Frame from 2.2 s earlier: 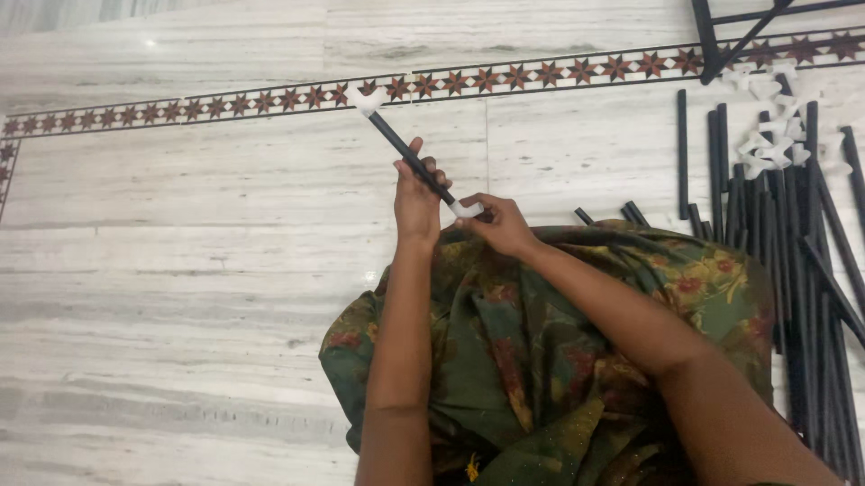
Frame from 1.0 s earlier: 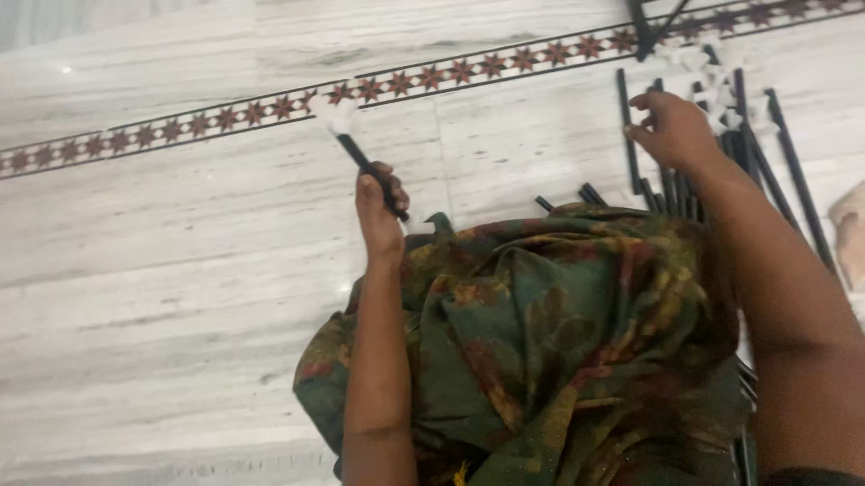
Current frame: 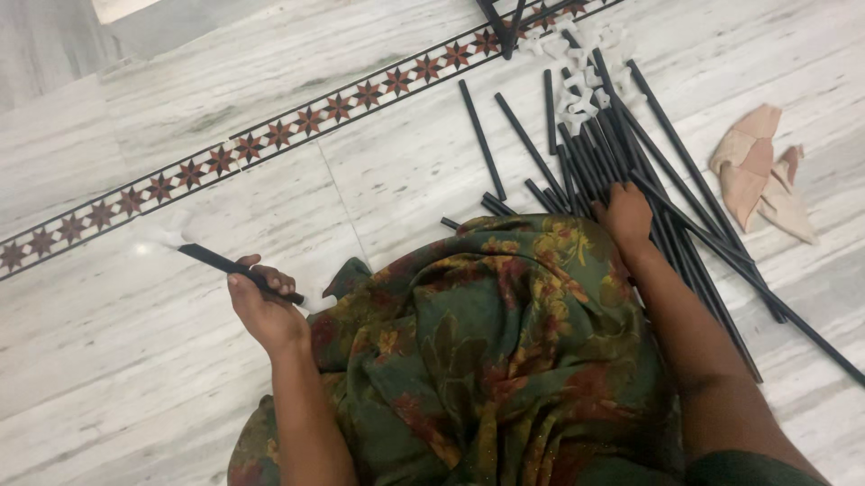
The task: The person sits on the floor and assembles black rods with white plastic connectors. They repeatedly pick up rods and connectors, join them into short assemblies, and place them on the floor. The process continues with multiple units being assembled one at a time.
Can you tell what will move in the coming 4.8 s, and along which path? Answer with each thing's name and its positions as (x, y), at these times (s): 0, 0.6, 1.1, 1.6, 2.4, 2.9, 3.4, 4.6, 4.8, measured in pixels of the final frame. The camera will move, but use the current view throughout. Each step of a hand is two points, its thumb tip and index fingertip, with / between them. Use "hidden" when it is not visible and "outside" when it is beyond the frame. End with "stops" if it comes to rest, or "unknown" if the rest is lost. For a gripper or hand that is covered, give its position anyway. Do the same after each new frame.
short black rod: (241, 273) (218, 278) (188, 280) (179, 262) (200, 273) (193, 281) (215, 266) (213, 296) (223, 289)
white plastic connector: (168, 235) (119, 242) (85, 255) (95, 224) (133, 248) (124, 257) (177, 236) (176, 291) (191, 283)
white plastic connector: (318, 304) (313, 304) (277, 295) (256, 286) (277, 286) (269, 292) (262, 276) (242, 293) (253, 286)
long black rod: hidden (650, 209) (454, 184) (431, 214) (428, 213) (438, 213) (445, 205) (390, 218) (394, 212)
left hand: (229, 276)/(255, 262) (198, 282)/(226, 261) (165, 289)/(195, 262) (160, 266)/(193, 242) (194, 276)/(220, 264) (183, 286)/(216, 268) (215, 289)/(255, 259) (233, 291)/(221, 286) (243, 287)/(225, 282)
right hand: (595, 203)/(612, 191) (620, 167)/(632, 168) (382, 214)/(372, 199) (372, 251)/(366, 233) (370, 248)/(363, 231) (365, 251)/(368, 238) (368, 245)/(369, 228) (377, 231)/(357, 213) (439, 198)/(437, 188)

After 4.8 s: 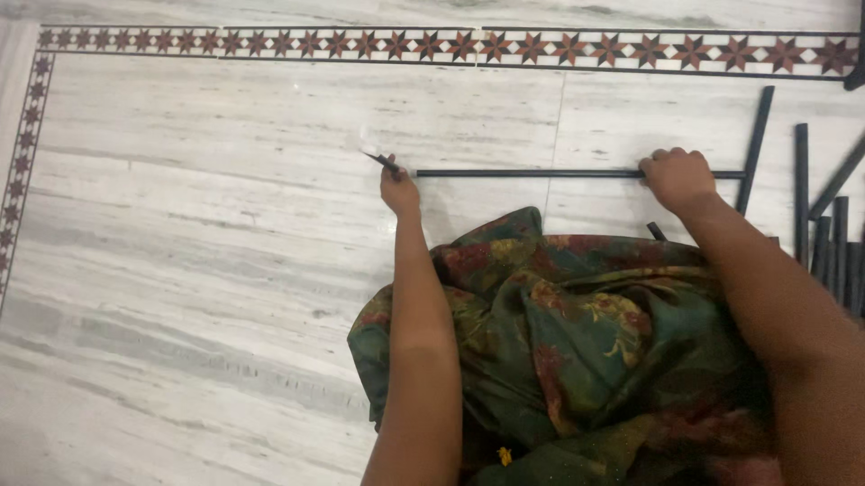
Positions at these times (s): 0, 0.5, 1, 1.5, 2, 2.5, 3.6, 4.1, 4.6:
short black rod: (385, 162) (383, 158) (369, 141) (345, 124) (344, 121) (348, 104) (334, 103) (227, 65) (205, 131)
white plastic connector: (365, 143) (354, 156) (343, 122) (315, 99) (309, 104) (315, 80) (300, 61) (243, 57) (150, 50)
white plastic connector: (409, 173) (405, 158) (392, 154) (377, 139) (383, 132) (386, 121) (367, 134) (266, 155) (259, 201)
long black rod: (581, 173) (576, 172) (553, 171) (522, 169) (521, 168) (521, 170) (507, 173) (473, 163) (473, 167)
white plastic connector: hidden hidden hidden hidden hidden hidden (861, 150) (734, 125) (730, 122)
left hand: (402, 170)/(390, 157) (398, 156)/(375, 151) (499, 170)/(479, 143) (522, 189)/(536, 166) (519, 184)/(535, 163) (517, 179)/(532, 166) (518, 182)/(521, 172) (501, 174)/(513, 160) (487, 169)/(494, 154)
right hand: (638, 183)/(641, 172) (642, 181)/(643, 176) (627, 187)/(626, 183) (756, 136)/(759, 120) (843, 206)/(848, 194) (818, 202)/(829, 194) (860, 158)/(861, 134) (718, 126)/(726, 105) (742, 131)/(742, 108)

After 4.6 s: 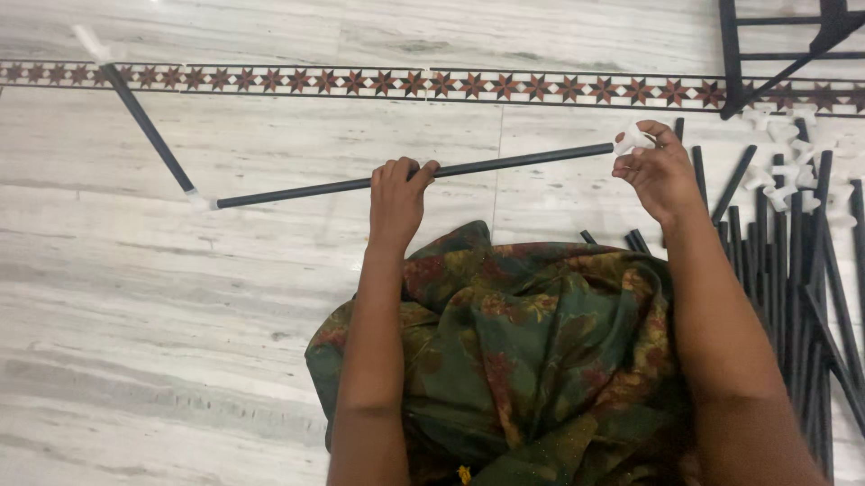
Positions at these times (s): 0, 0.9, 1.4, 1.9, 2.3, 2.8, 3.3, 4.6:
short black rod: (147, 128) (161, 102) (195, 96) (200, 100) (211, 109) stops
white plastic connector: (93, 46) hidden hidden hidden hidden hidden (184, 47) (183, 44)
white plastic connector: (201, 201) (203, 179) (222, 165) (230, 171) (235, 176) stops
white plastic connector: (632, 139) (605, 155) (586, 181) (578, 183) (587, 183) (595, 158) (593, 158) (602, 158)
right hand: (642, 146)/(641, 128) (593, 173)/(598, 160) (584, 194)/(582, 177) (581, 192)/(583, 180) (586, 198)/(586, 176) (597, 163)/(598, 150) (594, 166)/(592, 154) (597, 157)/(595, 155)

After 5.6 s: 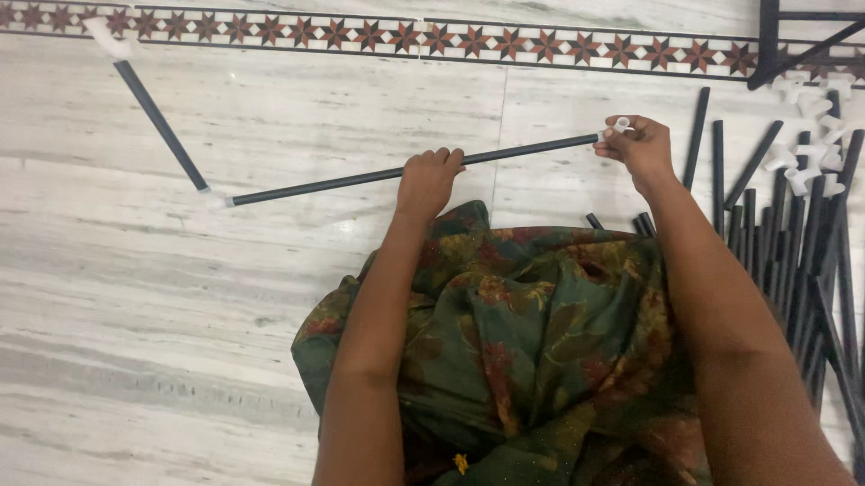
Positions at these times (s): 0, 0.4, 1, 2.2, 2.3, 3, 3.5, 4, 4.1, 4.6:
short black rod: (161, 124) (131, 154) (170, 221) (110, 176) (146, 149) (137, 196) (147, 158) (177, 185) (189, 185) (279, 177)
white plastic connector: (110, 39) (56, 87) (103, 195) (73, 134) (69, 126) (61, 221) (80, 151) (126, 214) (136, 203) (259, 229)
white plastic connector: (215, 200) (209, 210) (237, 238) (188, 181) (210, 160) (207, 171) (214, 158) (229, 165) (238, 170) (302, 130)
long black rod: (415, 170) (412, 171) (424, 181) (401, 182) (407, 174) (411, 176) (410, 175) (420, 176) (415, 172) (448, 149)
white plastic connector: (614, 131) (616, 125) (614, 118) (619, 178) (610, 181) (612, 178) (601, 189) hidden hidden hidden
left hand: (462, 167)/(453, 161) (457, 163)/(455, 151) (472, 168)/(456, 171) (478, 185)/(459, 181) (477, 182)/(461, 174) (477, 178)/(464, 174) (482, 186)/(467, 180) (481, 183)/(467, 176) (483, 183)/(471, 175) (447, 163)/(439, 140)
right hand: (606, 128)/(607, 123) (605, 124)/(606, 120) (611, 117)/(608, 113) (626, 109)/(582, 145) (620, 112)/(580, 147) (621, 124)/(597, 163) (601, 152)/(579, 179) (560, 167)/(571, 155) (541, 187)/(544, 168) (554, 176)/(562, 165)

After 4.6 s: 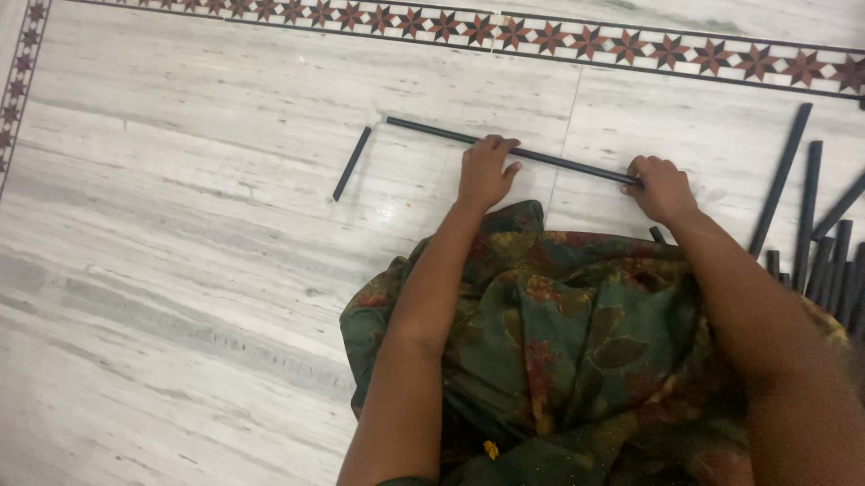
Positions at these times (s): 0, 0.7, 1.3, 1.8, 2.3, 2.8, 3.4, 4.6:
short black rod: (351, 163) (354, 97) (348, 97) (338, 77) (338, 77) (338, 77) (338, 77) hidden
white plastic connector: (328, 211) (325, 62) (319, 74) (310, 47) (310, 47) (310, 47) (310, 47) hidden
white plastic connector: (377, 120) (382, 127) (379, 113) (369, 101) (369, 101) (369, 101) (369, 101) outside
long black rod: (514, 151) (526, 162) (505, 158) (500, 158) (498, 151) (492, 152) (494, 154) (549, 75)
white plastic connector: hidden (707, 196) (684, 202) (666, 206) (666, 206) (666, 206) (666, 206) (556, 211)
short black rod: (841, 205) (841, 205) (841, 205) (864, 186) (841, 183) (738, 201) (717, 208) (550, 228)
left hand: (512, 165)/(507, 142) (443, 154)/(411, 135) (565, 198)/(570, 165) (562, 206)/(561, 168) (560, 204)/(556, 166) (558, 212)/(554, 165) (561, 215)/(556, 167) (556, 234)/(559, 211)
right hand: (622, 189)/(632, 179) (627, 195)/(631, 184) (617, 188)/(619, 172) (822, 209)/(860, 199) (777, 204)/(777, 195) (694, 213)/(695, 202) (688, 218)/(684, 210) (564, 244)/(561, 222)

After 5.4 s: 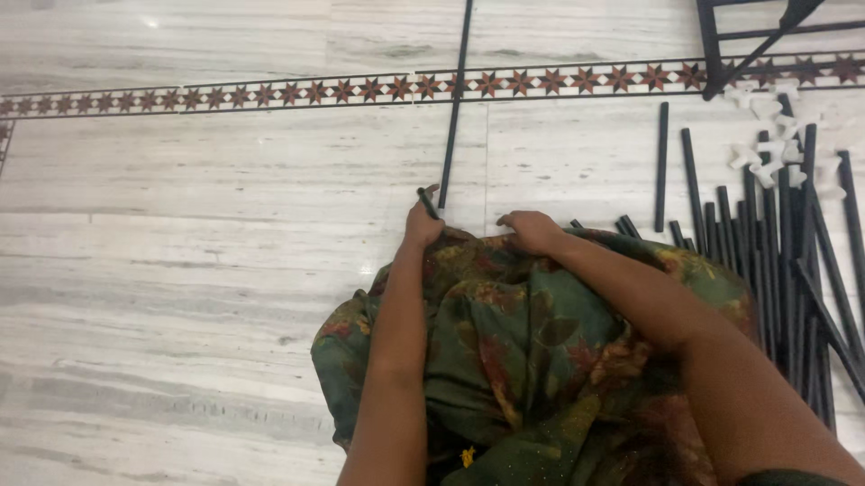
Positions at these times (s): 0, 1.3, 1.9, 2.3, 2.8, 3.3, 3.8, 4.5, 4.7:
long black rod: (456, 99) (512, 94) (506, 92) (514, 82) (490, 91) (479, 105) (463, 113) (490, 92) (491, 86)
white plastic connector: (442, 215) (447, 207) (444, 199) (450, 198) (436, 191) (423, 175) (416, 171) (426, 188) (426, 189)
short black rod: (428, 204) (410, 191) (422, 191) (421, 189) (402, 178) (394, 148) (391, 143) (396, 175) (392, 176)
long black rod: (838, 344) outside outside (813, 354) hidden hidden hidden hidden hidden
long black rod: hidden hidden hidden (766, 303) (764, 249) (551, 189) (537, 202) (776, 303) (760, 287)
left hand: (440, 221)/(437, 186) (446, 206)/(441, 193) (444, 204)/(444, 193) (449, 201)/(449, 192) (434, 188)/(433, 181) (422, 168)/(423, 161) (413, 168)/(414, 160) (423, 189)/(421, 184) (423, 190)/(420, 184)
right hand: (509, 238)/(500, 223) outside (777, 224)/(778, 217) (733, 255)/(747, 254) (762, 196)/(765, 195) (509, 176)/(510, 165) (506, 202)/(513, 202) (759, 290)/(773, 292) (776, 251)/(786, 258)

